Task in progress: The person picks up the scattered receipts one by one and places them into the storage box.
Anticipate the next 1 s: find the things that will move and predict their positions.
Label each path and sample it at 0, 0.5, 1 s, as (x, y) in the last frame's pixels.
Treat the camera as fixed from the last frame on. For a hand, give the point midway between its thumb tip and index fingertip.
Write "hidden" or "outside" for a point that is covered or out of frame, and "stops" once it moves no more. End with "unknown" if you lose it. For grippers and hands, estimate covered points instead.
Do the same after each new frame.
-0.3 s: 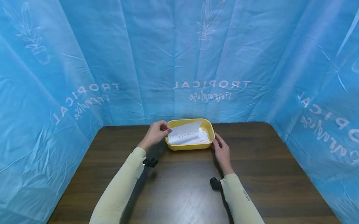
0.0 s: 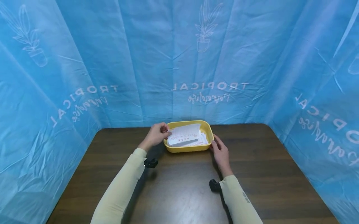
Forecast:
left hand: (171, 133) (174, 132) (179, 132)

